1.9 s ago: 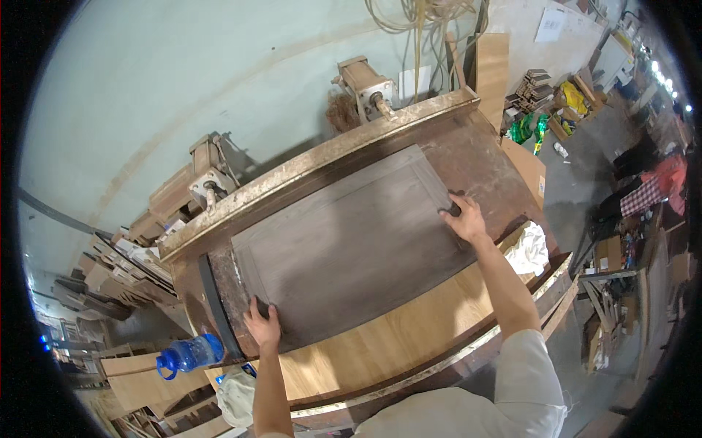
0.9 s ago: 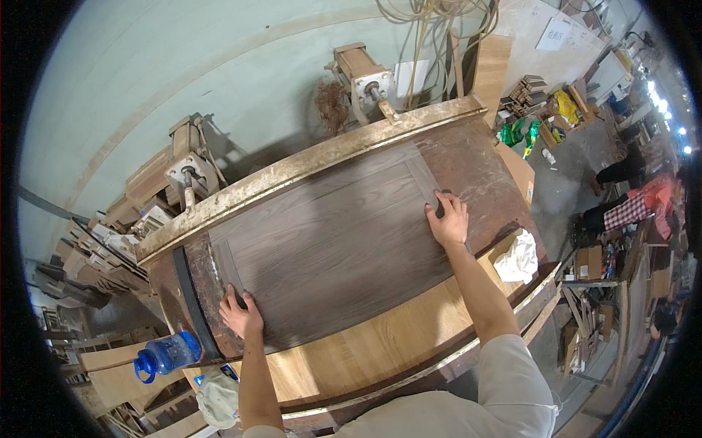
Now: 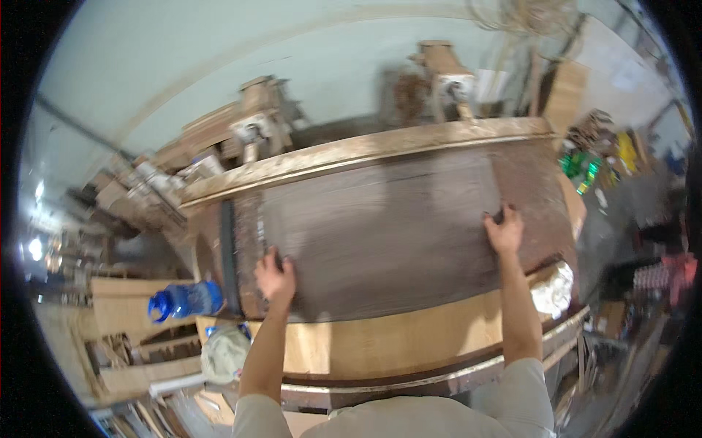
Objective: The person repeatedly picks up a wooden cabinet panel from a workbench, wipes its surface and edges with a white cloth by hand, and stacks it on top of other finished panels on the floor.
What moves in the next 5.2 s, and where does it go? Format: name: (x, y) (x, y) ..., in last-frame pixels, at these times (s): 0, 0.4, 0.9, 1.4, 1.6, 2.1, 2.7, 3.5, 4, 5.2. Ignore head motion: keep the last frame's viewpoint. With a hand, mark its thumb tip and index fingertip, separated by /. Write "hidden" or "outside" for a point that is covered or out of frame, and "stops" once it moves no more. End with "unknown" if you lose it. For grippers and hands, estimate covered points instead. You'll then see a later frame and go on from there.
grey wood-grain cabinet panel: (384, 235) (381, 235) (397, 353) (428, 408) outside outside outside outside outside hidden
grey wood-grain cabinet panel: hidden hidden hidden hidden hidden hidden (523, 340) (523, 340) (523, 340) (563, 392)
left hand: (287, 260)/(272, 247) (257, 256)/(257, 251) (257, 315)/(269, 312) (292, 312)/(307, 304) (386, 353)/(398, 345) (495, 429)/(494, 419) outside (472, 424)/(471, 418) (490, 348)/(499, 324) (511, 353)/(503, 325)
right hand: (487, 217)/(505, 202) (499, 208)/(507, 198) (584, 346)/(568, 311) outside/(502, 437) outside outside outside outside (520, 412)/(520, 407) (552, 433)/(551, 434)

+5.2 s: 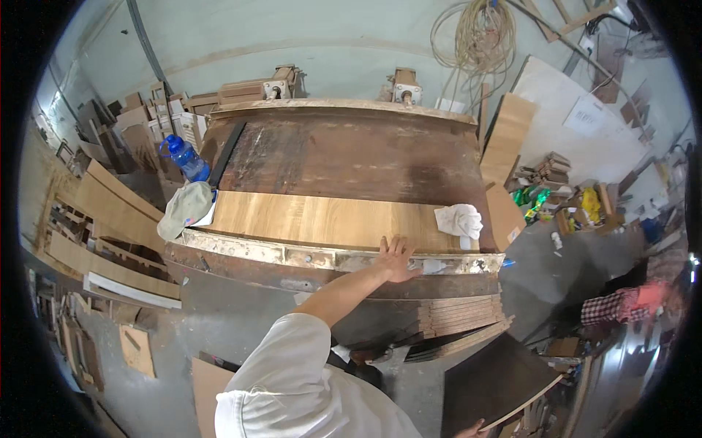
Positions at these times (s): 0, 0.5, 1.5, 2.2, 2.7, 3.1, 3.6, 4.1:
grey wood-grain cabinet panel: (496, 385) (579, 283) (335, 184) stops
left hand: (420, 271)/(413, 242) (386, 230)/(400, 234) (241, 173)/(242, 177) (259, 176)/(252, 164) (263, 160)/(256, 151) stops
right hand: (483, 417)/(482, 421) outside/(513, 437) (415, 178)/(422, 172) (409, 180)/(421, 170) (407, 167)/(418, 163) (408, 166)/(420, 161) unknown

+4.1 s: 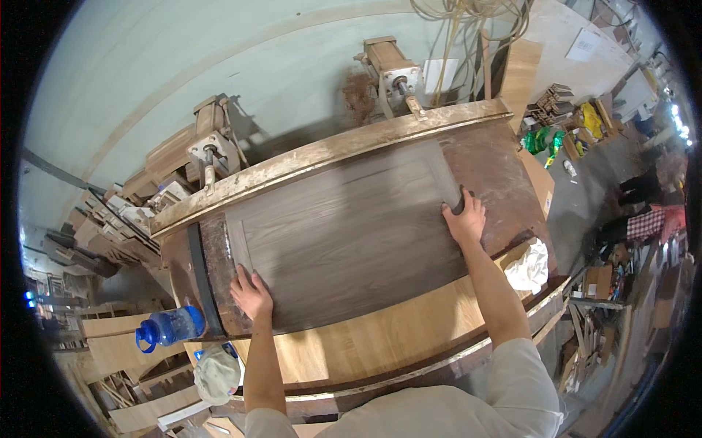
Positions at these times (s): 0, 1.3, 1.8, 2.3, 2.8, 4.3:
grey wood-grain cabinet panel: (349, 239) (394, 376) outside outside outside outside
left hand: (254, 274)/(238, 265) (250, 325)/(257, 318) (426, 361)/(433, 349) (525, 429)/(522, 419) outside (481, 322)/(485, 302)
right hand: (446, 206)/(463, 189) (536, 387)/(525, 363) outside outside outside (514, 370)/(515, 366)

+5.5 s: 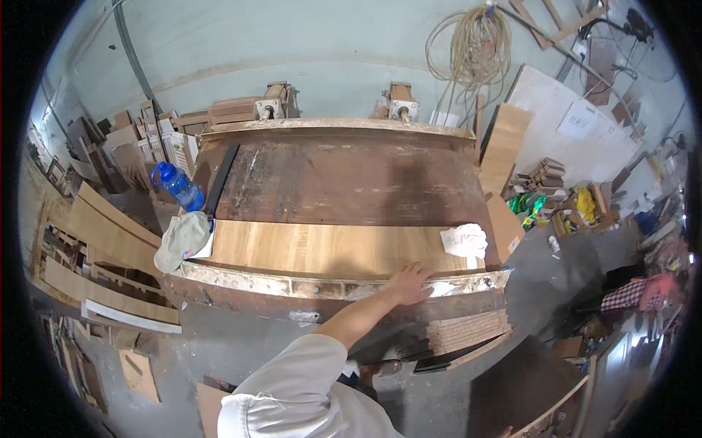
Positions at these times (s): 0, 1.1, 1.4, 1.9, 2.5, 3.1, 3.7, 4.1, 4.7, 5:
grey wood-grain cabinet panel: (524, 394) (338, 239) (338, 205) (335, 193) (336, 196) (333, 195) (336, 195) (339, 198) (337, 177) (337, 241)
left hand: (430, 287)/(429, 268) (220, 227)/(229, 231) (236, 206)/(240, 209) (255, 213)/(245, 199) (263, 186)/(255, 177) (262, 186)/(254, 177) (263, 186)/(256, 176) (266, 185)/(258, 176) (227, 180)/(231, 182) (230, 212)/(239, 218)
right hand: (510, 425)/(513, 427) (436, 255)/(441, 244) (422, 199)/(425, 195) (409, 204)/(417, 194) (410, 187)/(422, 180) (411, 186)/(422, 179) (412, 187)/(424, 179) (413, 188)/(431, 183) (435, 186)/(451, 180) (468, 239)/(464, 231)

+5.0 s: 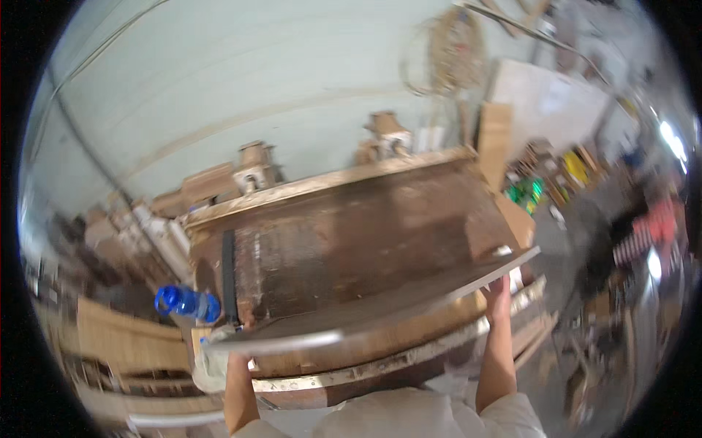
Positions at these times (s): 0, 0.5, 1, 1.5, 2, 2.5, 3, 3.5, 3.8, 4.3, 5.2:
grey wood-grain cabinet panel: (378, 312) (410, 369) outside outside hidden hidden hidden hidden hidden hidden hidden
grey wood-grain cabinet panel: hidden hidden (508, 340) (508, 340) (508, 340) (508, 340) (508, 340) (508, 340) (508, 344) (507, 347) (563, 382)
left hand: (254, 320)/(265, 322) (292, 314)/(298, 312) (485, 370)/(485, 365) outside outside outside (495, 351)/(501, 338) (464, 332)/(472, 300) (464, 338)/(469, 305) (466, 341)/(470, 306) (484, 335)/(485, 303)
right hand: (508, 272)/(498, 261) (509, 417)/(504, 401) unknown

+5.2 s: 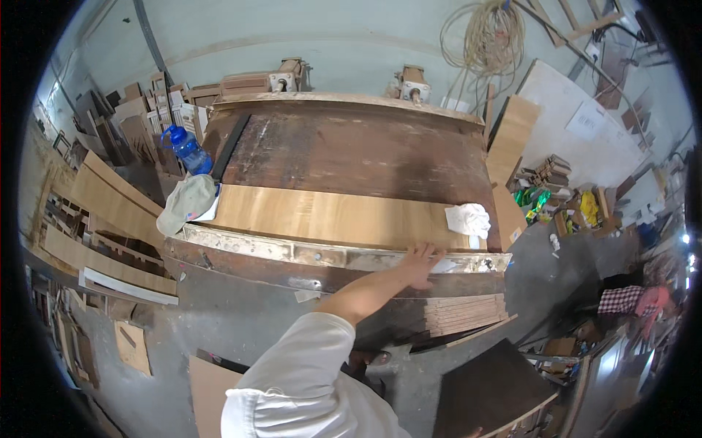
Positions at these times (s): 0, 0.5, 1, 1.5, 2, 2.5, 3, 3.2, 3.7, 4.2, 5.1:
grey wood-grain cabinet panel: (491, 396) (573, 327) (356, 216) (340, 186) (344, 161) (340, 170) (341, 165) (342, 166) (345, 172) (346, 172) (334, 227)
left hand: (430, 283)/(443, 250) (426, 264)/(431, 272) (210, 168)/(235, 176) (239, 182)/(243, 184) (267, 170)/(260, 157) (271, 157)/(263, 144) (273, 151)/(267, 142) (272, 151)/(266, 141) (274, 154)/(267, 144) (275, 150)/(267, 140) (234, 180)/(247, 187)
right hand: (480, 426)/(478, 428) outside (465, 303)/(479, 292) (425, 187)/(432, 183) (416, 173)/(426, 165) (415, 164)/(427, 157) (419, 160)/(428, 155) (419, 161)/(429, 156) (421, 163)/(430, 157) (423, 161)/(439, 159) (498, 249)/(479, 230)

